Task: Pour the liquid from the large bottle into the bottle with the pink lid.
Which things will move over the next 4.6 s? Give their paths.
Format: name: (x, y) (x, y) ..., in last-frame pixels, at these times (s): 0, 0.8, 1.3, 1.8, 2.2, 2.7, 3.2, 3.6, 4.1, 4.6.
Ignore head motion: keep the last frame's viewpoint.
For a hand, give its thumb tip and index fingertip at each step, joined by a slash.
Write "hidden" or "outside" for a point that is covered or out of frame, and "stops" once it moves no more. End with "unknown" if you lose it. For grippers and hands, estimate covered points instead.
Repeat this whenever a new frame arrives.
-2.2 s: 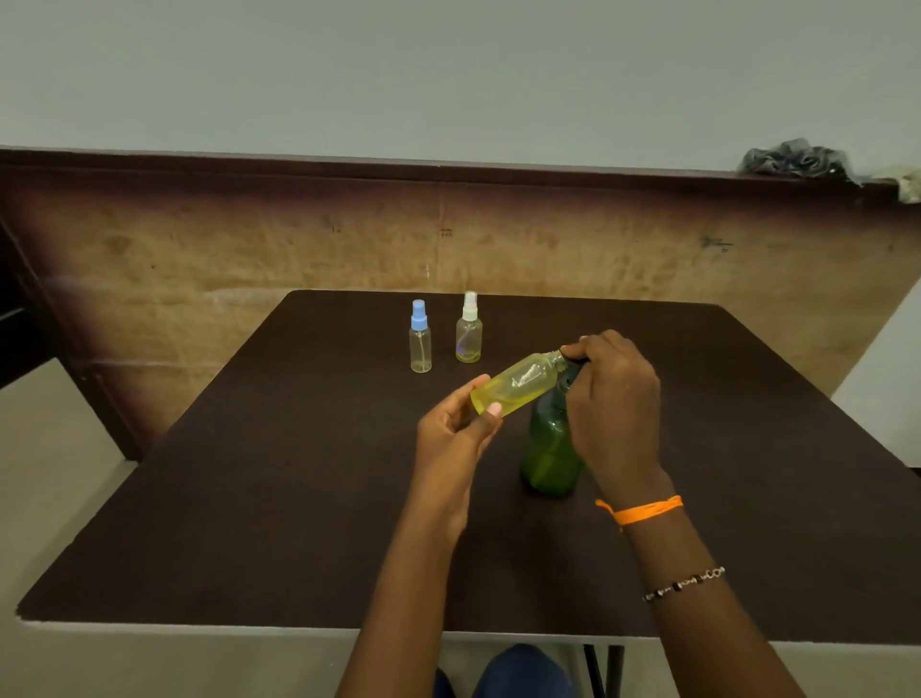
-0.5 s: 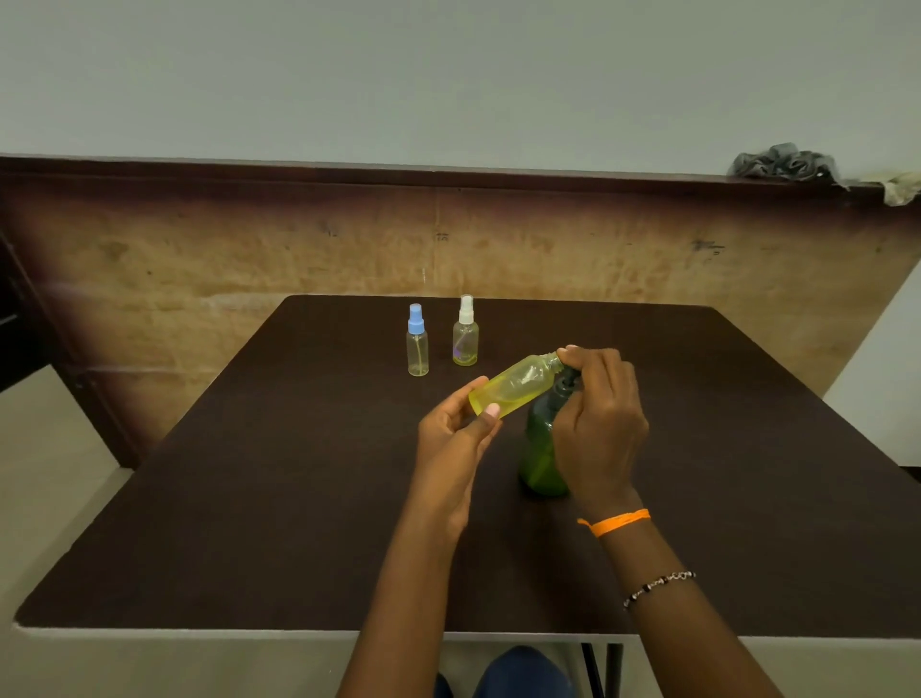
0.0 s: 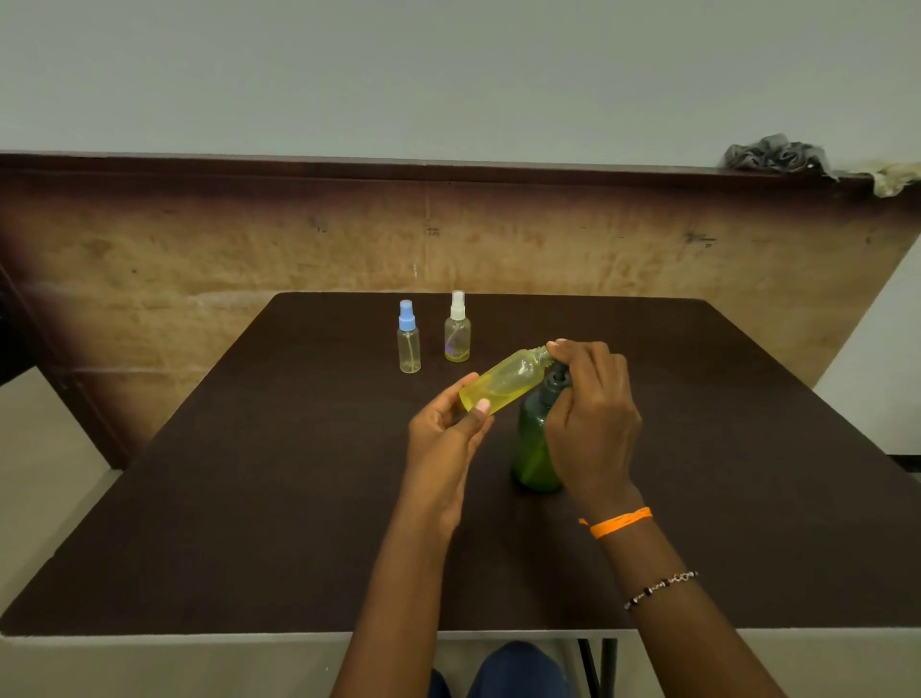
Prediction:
right hand: (576, 375)/(551, 349) (575, 374)/(551, 355) (579, 369)/(555, 353) (576, 383)/(554, 351) (581, 378)/(554, 349) (583, 373)/(550, 350) (584, 372)/(553, 350) (581, 361)/(557, 350) stops

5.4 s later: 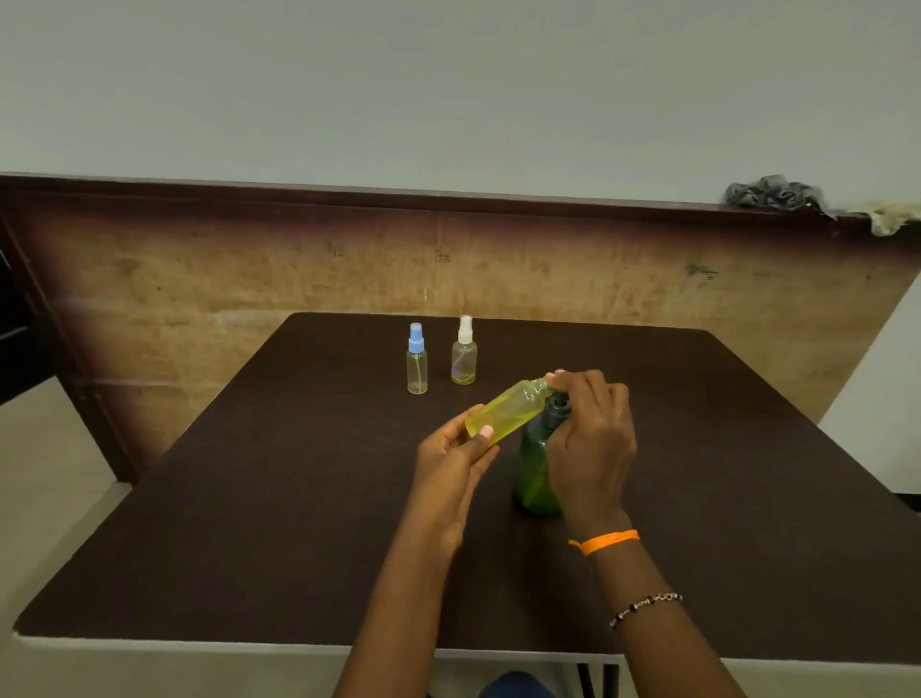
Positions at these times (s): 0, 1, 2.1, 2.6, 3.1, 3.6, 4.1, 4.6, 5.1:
right hand: (575, 398)/(551, 380) (572, 395)/(552, 381) (575, 398)/(554, 378) (573, 401)/(551, 378) (579, 409)/(552, 377) (579, 408)/(553, 375) (576, 420)/(554, 377) (575, 409)/(551, 375) (577, 405)/(551, 374)

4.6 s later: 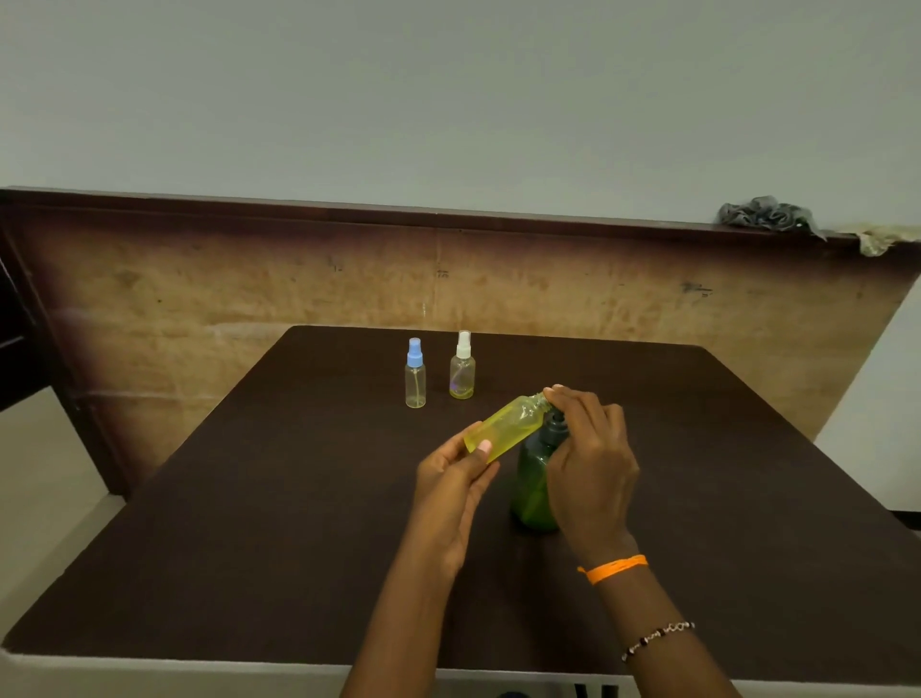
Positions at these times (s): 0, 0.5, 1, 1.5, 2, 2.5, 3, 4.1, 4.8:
right hand: (572, 425)/(548, 391) (574, 422)/(548, 391) (574, 424)/(544, 393) (578, 417)/(549, 391) (575, 414)/(554, 392) (576, 408)/(551, 392) (578, 407)/(551, 390) (576, 417)/(550, 393) (571, 414)/(546, 396)

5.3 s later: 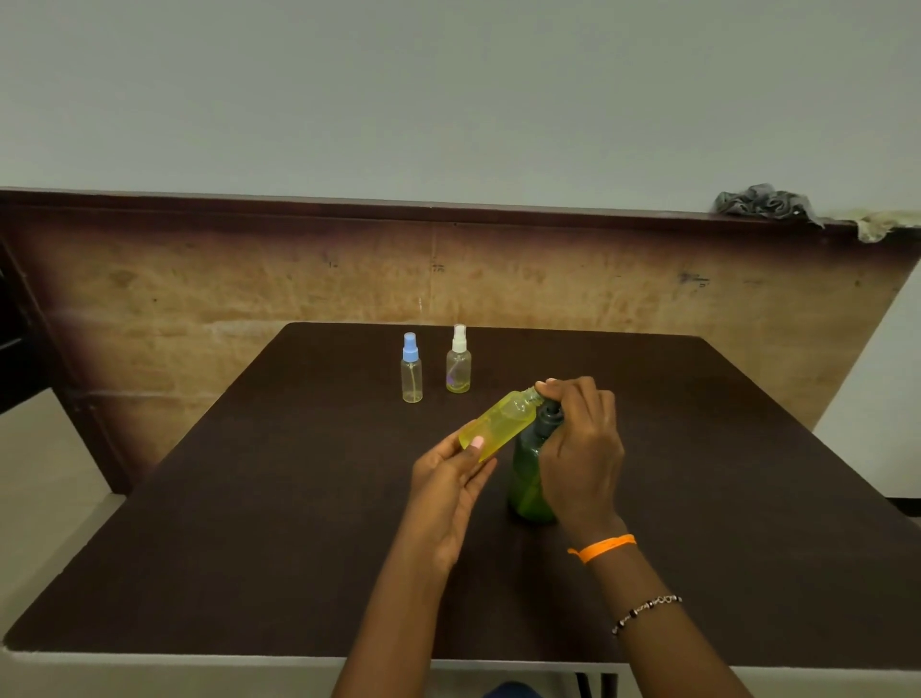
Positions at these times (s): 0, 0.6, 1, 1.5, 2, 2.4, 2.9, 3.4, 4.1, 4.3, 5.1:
left hand: (482, 438)/(487, 422) (485, 440)/(488, 422) (482, 443)/(487, 427) (483, 444)/(488, 428) (482, 445)/(487, 428) (485, 441)/(487, 424) (485, 442)/(488, 424) (485, 443)/(488, 424) (484, 446)/(487, 428) (483, 441)/(487, 423) (494, 465)/(505, 447)
right hand: (566, 406)/(539, 386) (571, 407)/(542, 386) (562, 403)/(540, 388) (566, 413)/(544, 388) (567, 413)/(543, 388) (566, 416)/(540, 387) (568, 419)/(542, 387) (570, 406)/(543, 385) (562, 403)/(543, 387) (571, 399)/(543, 384) (569, 429)/(545, 382)

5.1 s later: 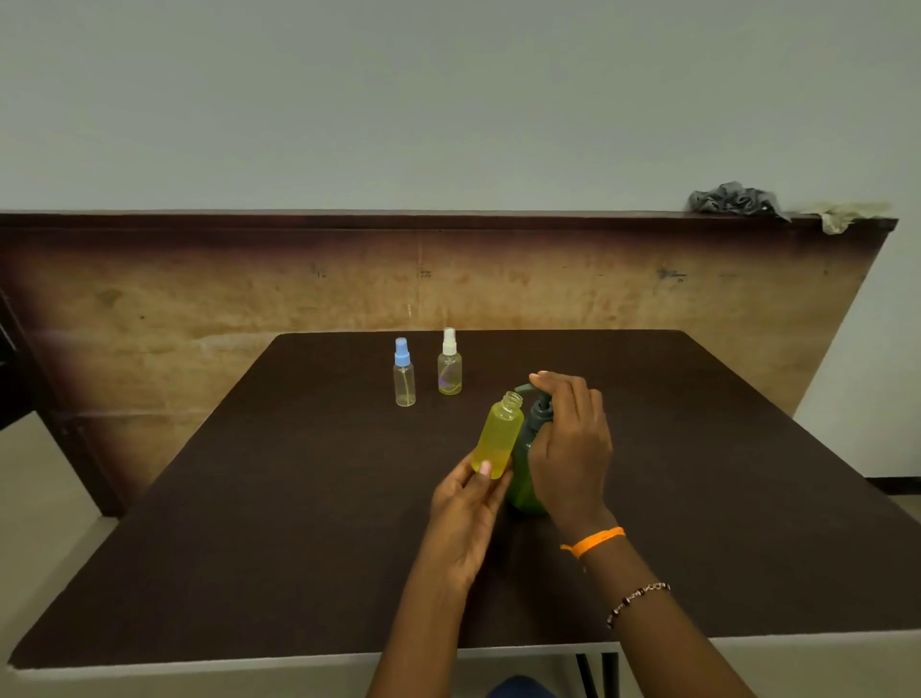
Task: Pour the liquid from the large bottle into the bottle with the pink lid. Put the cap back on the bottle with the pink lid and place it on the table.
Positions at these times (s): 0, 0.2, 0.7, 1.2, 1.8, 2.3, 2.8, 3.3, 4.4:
small clear bottle of yellow liquid: (498, 435) (496, 431) (486, 418) (493, 431) (499, 424) (502, 427) (497, 430) (494, 435) (489, 433)
pink spray cap with tube: hidden hidden hidden hidden hidden hidden hidden (587, 492) (597, 358)
left hand: (488, 460)/(498, 442) (486, 459)/(497, 442) (479, 448)/(485, 427) (483, 454)/(484, 432) (484, 447)/(484, 424) (491, 451)/(496, 432) (486, 456)/(493, 437) (481, 460)/(500, 445) (475, 457)/(483, 439)
right hand: (558, 421)/(533, 377) (559, 433)/(536, 367) (595, 428)/(579, 364) (567, 398)/(539, 375) (562, 386)/(547, 390) (565, 395)/(542, 379) (577, 422)/(560, 355) (619, 478)/(607, 464) (607, 366)/(583, 340)

